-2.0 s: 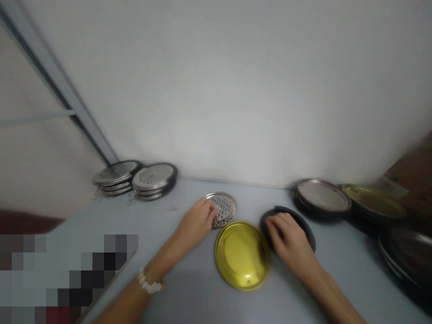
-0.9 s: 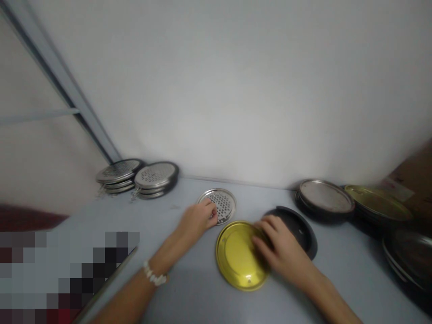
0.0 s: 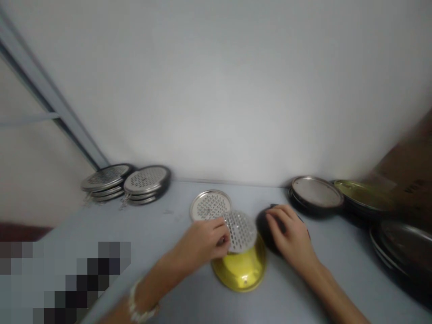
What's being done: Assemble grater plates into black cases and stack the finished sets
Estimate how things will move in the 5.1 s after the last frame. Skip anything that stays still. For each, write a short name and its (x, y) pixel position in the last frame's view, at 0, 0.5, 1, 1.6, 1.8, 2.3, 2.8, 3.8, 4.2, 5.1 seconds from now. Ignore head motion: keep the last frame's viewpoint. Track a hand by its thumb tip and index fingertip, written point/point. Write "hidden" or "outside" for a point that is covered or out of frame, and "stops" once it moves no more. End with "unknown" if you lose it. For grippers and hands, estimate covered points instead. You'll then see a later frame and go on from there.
white perforated mesh disc: (238, 231) (246, 261) (244, 257) (241, 257) (240, 258) (239, 257) (238, 256) stops
left hand: (221, 241)/(224, 244) (232, 276)/(234, 274) (227, 272)/(230, 271) (221, 235)/(224, 238) (219, 234)/(224, 235) (220, 237)/(227, 238) (223, 234)/(228, 237) (222, 229)/(226, 234) (222, 231)/(227, 236) (219, 240)/(229, 230)
right hand: (269, 217)/(265, 217) (273, 213)/(269, 216) (269, 217)/(265, 220) (252, 252)/(251, 236) (253, 269)/(249, 238) (252, 271)/(246, 235) (253, 267)/(244, 234) (253, 261)/(247, 228) (253, 260)/(246, 230) (253, 261)/(244, 232)

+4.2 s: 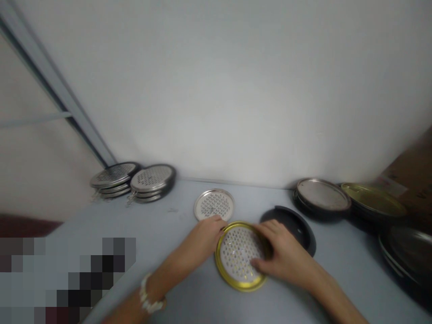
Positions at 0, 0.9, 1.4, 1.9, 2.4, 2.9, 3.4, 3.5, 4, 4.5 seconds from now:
silver perforated grater plate: (214, 206) (214, 206) (214, 206) (225, 194) (244, 223) (245, 249) (240, 251) (239, 251) (238, 249) (232, 243)
left hand: (226, 230)/(230, 236) (223, 239)/(233, 230) (215, 223)/(217, 224) (214, 206)/(215, 208) (223, 208)/(224, 211) (225, 223)/(234, 222) (220, 231)/(231, 224) (219, 233)/(231, 224) (222, 223)/(227, 223) (224, 213)/(225, 213)
right hand: (257, 261)/(250, 230) (257, 262)/(248, 232) (256, 262)/(248, 232) (253, 257)/(248, 231) (258, 243)/(268, 202) (254, 283)/(275, 232) (242, 278)/(263, 239) (243, 277)/(262, 238) (247, 278)/(257, 236) (307, 225)/(314, 215)

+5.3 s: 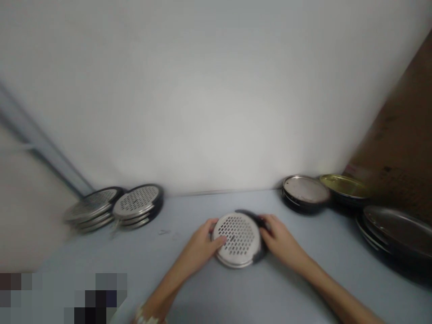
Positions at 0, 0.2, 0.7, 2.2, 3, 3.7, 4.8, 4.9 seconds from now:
black round case: (255, 236) (252, 240) (249, 245) (242, 236) (244, 223) (244, 219) stops
small metal chain: hidden hidden hidden hidden (173, 236) (231, 242) (232, 251) (234, 243)
small metal hook: (163, 232) (163, 232) (163, 232) (163, 232) (163, 232) (192, 229) (204, 234) (216, 235)
left hand: (225, 236)/(223, 224) (228, 239)/(227, 222) (230, 243)/(229, 222) (225, 231)/(225, 225) (167, 235)/(169, 237) (193, 232)/(194, 230) (197, 238)/(202, 236) (211, 237)/(215, 233)
right hand: (263, 229)/(256, 220) (261, 227)/(254, 223) (259, 231)/(253, 227) (254, 243)/(250, 222) (261, 222)/(255, 212) (233, 238)/(232, 247) (231, 250)/(232, 251) (234, 241)/(235, 245)

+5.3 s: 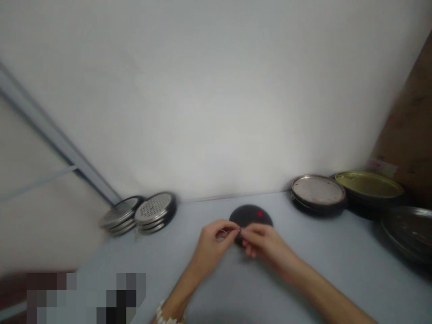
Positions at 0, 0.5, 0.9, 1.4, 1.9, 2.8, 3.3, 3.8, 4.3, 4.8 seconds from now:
left hand: (238, 232)/(241, 233) (240, 231)/(240, 231) (237, 230)/(238, 229) (240, 232)/(242, 232) (243, 237)/(246, 236) (243, 235)/(248, 238) (244, 236)/(249, 242) (243, 238)/(248, 243) (241, 242)/(246, 246) (240, 239)/(245, 243)
right hand: (241, 230)/(242, 239) (240, 236)/(238, 236) (242, 228)/(238, 234) (239, 229)/(238, 240) (241, 228)/(246, 246) (240, 230)/(239, 232) (246, 232)/(241, 242) (247, 235)/(240, 239) (247, 237)/(239, 244) (244, 233)/(238, 236)

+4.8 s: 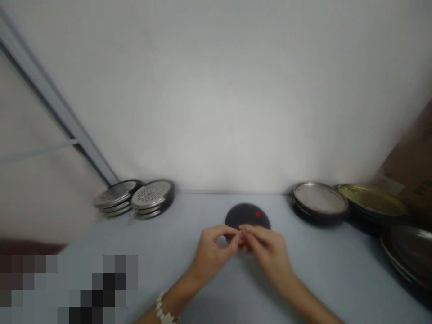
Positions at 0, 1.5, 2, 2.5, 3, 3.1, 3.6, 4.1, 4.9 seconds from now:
right hand: (244, 231)/(237, 233) (245, 240)/(241, 247) (246, 236)/(244, 243) (245, 238)/(243, 246) (243, 229)/(245, 240) (242, 230)/(244, 240) (243, 231)/(242, 239) (242, 232)/(242, 241) (241, 236)/(241, 245)

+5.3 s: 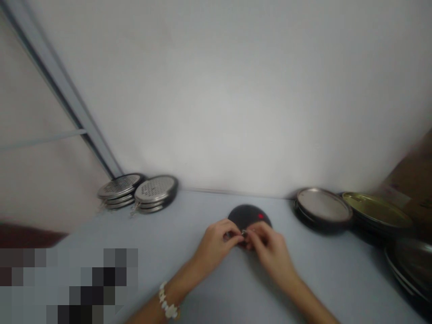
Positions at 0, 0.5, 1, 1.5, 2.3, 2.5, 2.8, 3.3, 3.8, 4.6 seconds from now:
black round case: (250, 222) (250, 222) (248, 229) (240, 227) (233, 223) (233, 223) (233, 223) (233, 222) (232, 220) (229, 214)
small metal chain: (245, 233) (242, 236) (252, 230) (253, 230) (239, 236) (235, 238) (236, 239) (238, 238) (241, 234) hidden
left hand: (242, 236)/(243, 241) (235, 229)/(239, 230) (237, 238)/(237, 238) (234, 237)/(233, 239) (235, 236)/(240, 239) (231, 238)/(236, 241) (229, 239)/(236, 243) (232, 238)/(238, 242) (236, 236)/(241, 239) (240, 238)/(243, 226)
right hand: (247, 231)/(246, 237) (245, 232)/(249, 238) (251, 225)/(257, 230) (253, 227)/(260, 234) (244, 239)/(236, 240) (242, 240)/(234, 243) (242, 240)/(236, 244) (245, 240)/(238, 247) (247, 237)/(239, 240) (243, 232)/(233, 237)

